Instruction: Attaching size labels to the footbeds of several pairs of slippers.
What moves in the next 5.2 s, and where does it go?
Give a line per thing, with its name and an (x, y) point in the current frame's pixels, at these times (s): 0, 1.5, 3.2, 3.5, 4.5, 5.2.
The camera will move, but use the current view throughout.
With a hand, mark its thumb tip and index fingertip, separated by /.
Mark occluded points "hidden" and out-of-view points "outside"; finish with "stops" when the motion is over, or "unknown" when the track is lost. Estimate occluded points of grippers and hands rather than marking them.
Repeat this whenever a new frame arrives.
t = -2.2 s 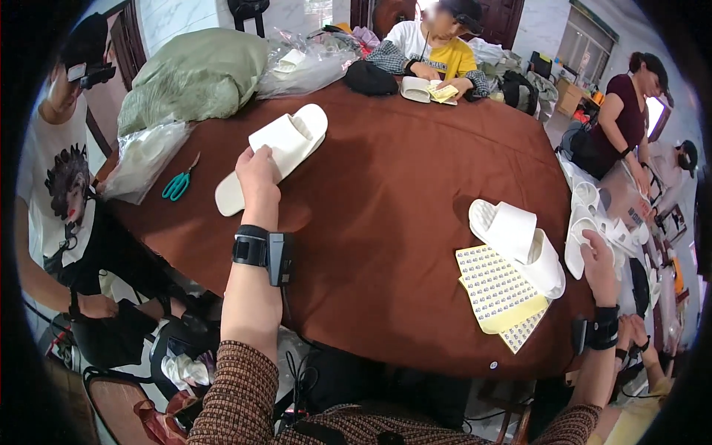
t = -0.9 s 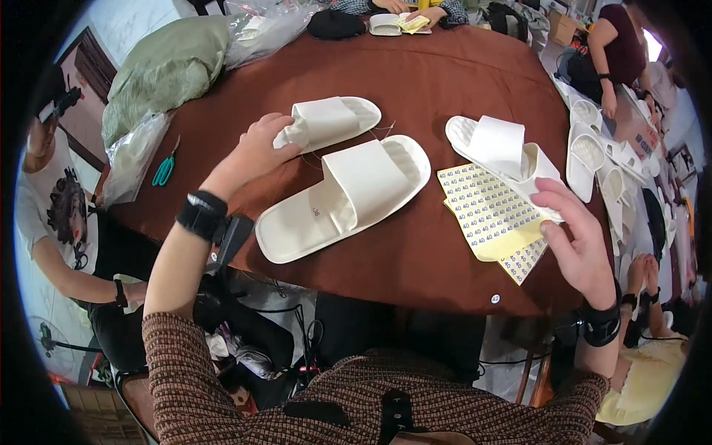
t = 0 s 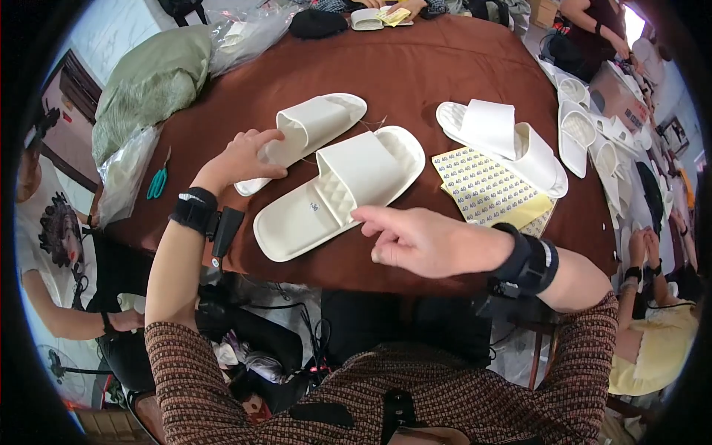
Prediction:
white slide slipper: (339, 194) (416, 170) (416, 176) stops
white slide slipper: (300, 139) (340, 201) stops
left hand: (279, 176)/(281, 139) (335, 244)/(332, 210) (332, 231)/(331, 218) stops
right hand: (378, 253)/(359, 214) (408, 284)/(396, 246) (477, 231)/(471, 217) (478, 229)/(471, 217) (476, 224)/(468, 215) (476, 225)/(468, 210)

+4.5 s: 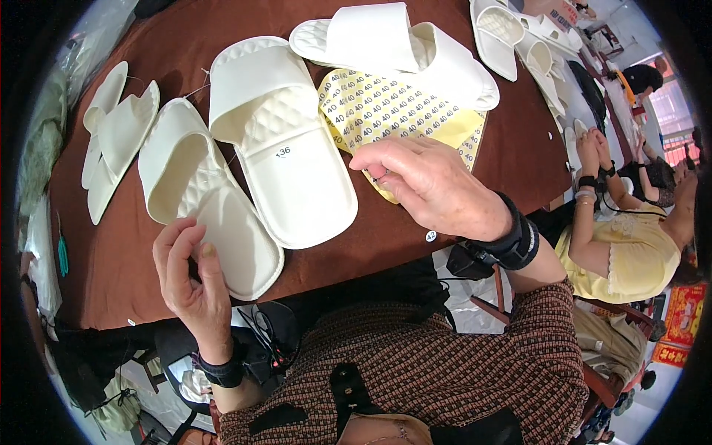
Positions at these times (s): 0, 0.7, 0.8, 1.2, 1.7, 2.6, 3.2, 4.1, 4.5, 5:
small round size 40 sticker: hidden hidden hidden hidden hidden (391, 183) (243, 210) (237, 217) (238, 214) hidden
left hand: (204, 243)/(198, 230) (205, 241)/(200, 227) (206, 242)/(201, 228) (205, 243)/(199, 229) (206, 241)/(200, 226) (211, 241)/(204, 226) (204, 240)/(202, 225) (230, 246)/(229, 228) (228, 250)/(231, 231) (233, 246)/(234, 214)
right hand: (379, 173)/(364, 164) (380, 173)/(361, 157) (380, 175)/(361, 157) (389, 179)/(362, 155) (382, 174)/(361, 151) (398, 179)/(386, 163) (237, 195)/(226, 186) (237, 209)/(221, 204) (230, 195)/(216, 187) (221, 189)/(208, 178)

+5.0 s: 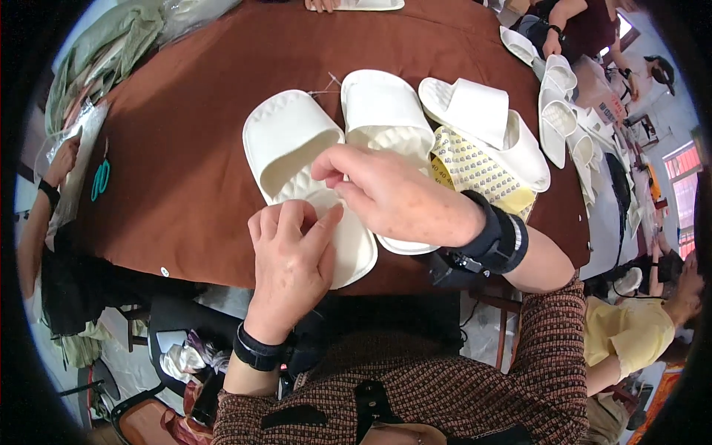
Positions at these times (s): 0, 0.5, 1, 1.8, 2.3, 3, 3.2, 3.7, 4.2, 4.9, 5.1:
white slide slipper: (388, 138) (388, 138) (388, 138) (388, 138) (382, 126) (363, 113) (355, 99) (396, 63) (623, 121) (614, 169) (594, 175)
white slide slipper: (303, 178) (303, 178) (303, 178) (303, 178) (305, 183) (298, 180) (296, 171) (281, 195) (551, 190) (586, 167) (561, 166)
small round size 40 sticker: hidden hidden hidden (336, 213) (333, 210) (323, 206) (331, 216) (370, 267) (567, 309) (583, 200) hidden
left hand: (321, 238)/(337, 210) (322, 243)/(332, 212) (300, 242)/(323, 212) (264, 227)/(273, 215) (257, 230)/(257, 212) (250, 225)/(244, 200) (246, 225)/(238, 200) (242, 219)/(233, 196) (239, 212)/(233, 194) (246, 219)/(244, 206) (248, 242)/(252, 229)
right hand: (341, 184)/(328, 171) (358, 313)/(350, 290) (397, 417)/(395, 417) (396, 195)/(370, 170) (331, 180)/(330, 148) (309, 161)/(319, 145) (305, 156)/(317, 148) (348, 184)/(326, 131) (588, 234)/(585, 218) (611, 179)/(604, 172) (583, 175)/(578, 171)

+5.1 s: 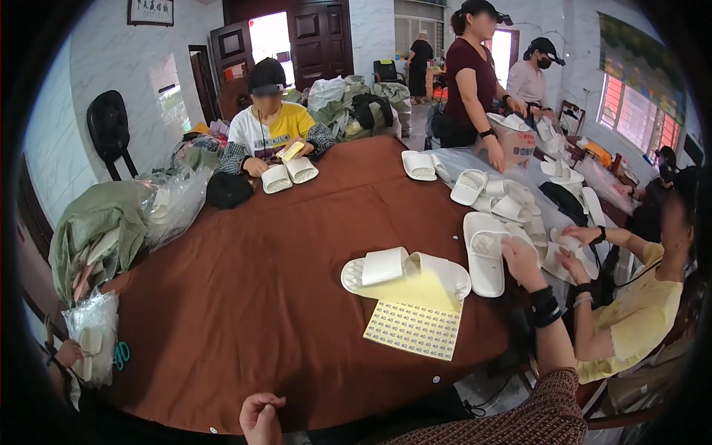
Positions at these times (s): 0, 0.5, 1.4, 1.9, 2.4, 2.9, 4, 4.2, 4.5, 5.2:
white slide slipper: (518, 236) (526, 254) stops
left hand: (268, 404)/(268, 396) outside (293, 440)/(295, 440) outside outside outside outside outside outside outside
right hand: (507, 245)/(504, 243) (502, 271)/(502, 262) (489, 291)/(486, 283) (490, 291)/(486, 284) (488, 291)/(485, 284) (489, 290)/(486, 283) (489, 292)/(485, 285) (491, 290)/(486, 283) (496, 283)/(490, 276) unknown

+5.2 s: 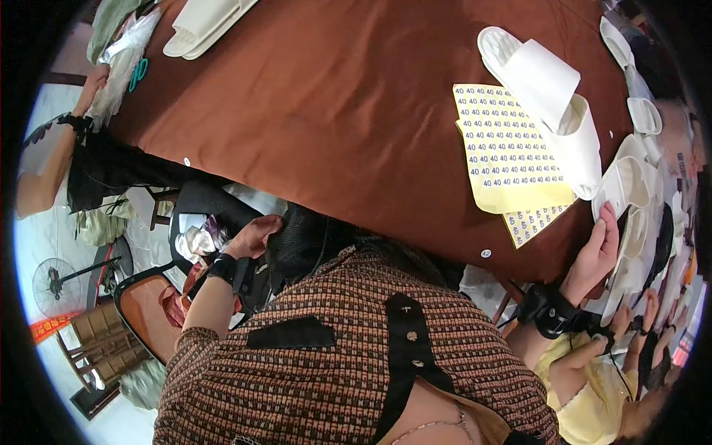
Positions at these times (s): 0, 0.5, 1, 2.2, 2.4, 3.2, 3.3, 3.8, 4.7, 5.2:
left hand: (276, 226)/(280, 226) (297, 191)/(301, 181) (333, 190)/(337, 186) (339, 196)/(345, 184) (332, 220)/(340, 206) (335, 253)/(350, 231) (334, 250)/(352, 224) (308, 240)/(325, 221) (274, 223)/(279, 218) (275, 259)/(276, 227)

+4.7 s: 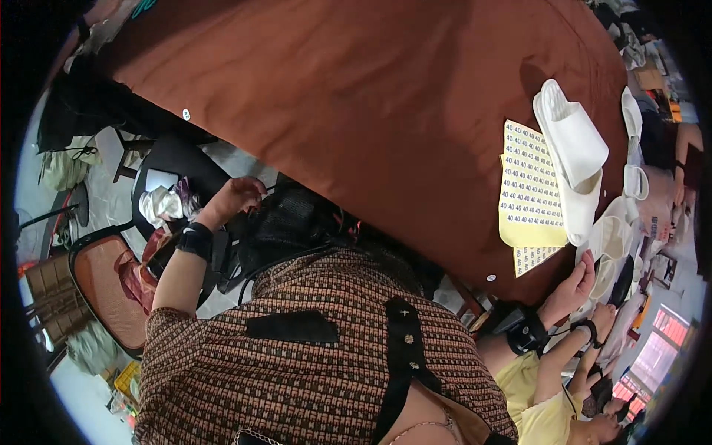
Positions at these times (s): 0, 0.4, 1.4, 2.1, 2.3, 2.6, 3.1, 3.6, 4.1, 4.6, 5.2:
white slide slipper: outside outside outside outside outside outside outside (482, 141) (413, 104) (384, 72) (391, 84)
white slide slipper: outside outside outside outside outside outside (525, 18) (559, 192) (587, 202) (506, 129) (490, 142)
left hand: (256, 199)/(262, 194) (254, 240)/(256, 203) (267, 213)/(271, 196) outside outside outside outside (411, 128)/(427, 90) (288, 3)/outside outside (408, 219)/(446, 197)
right hand: (583, 264)/(585, 253) (584, 264)/(586, 253) (579, 266)/(581, 255) (574, 260)/(577, 252) (572, 259)/(576, 251) (573, 259)/(575, 250) (606, 275)/(615, 255) (608, 254)/(602, 219) (649, 255)/(647, 223) (620, 90)/(600, 59) (644, 187)/(642, 161)

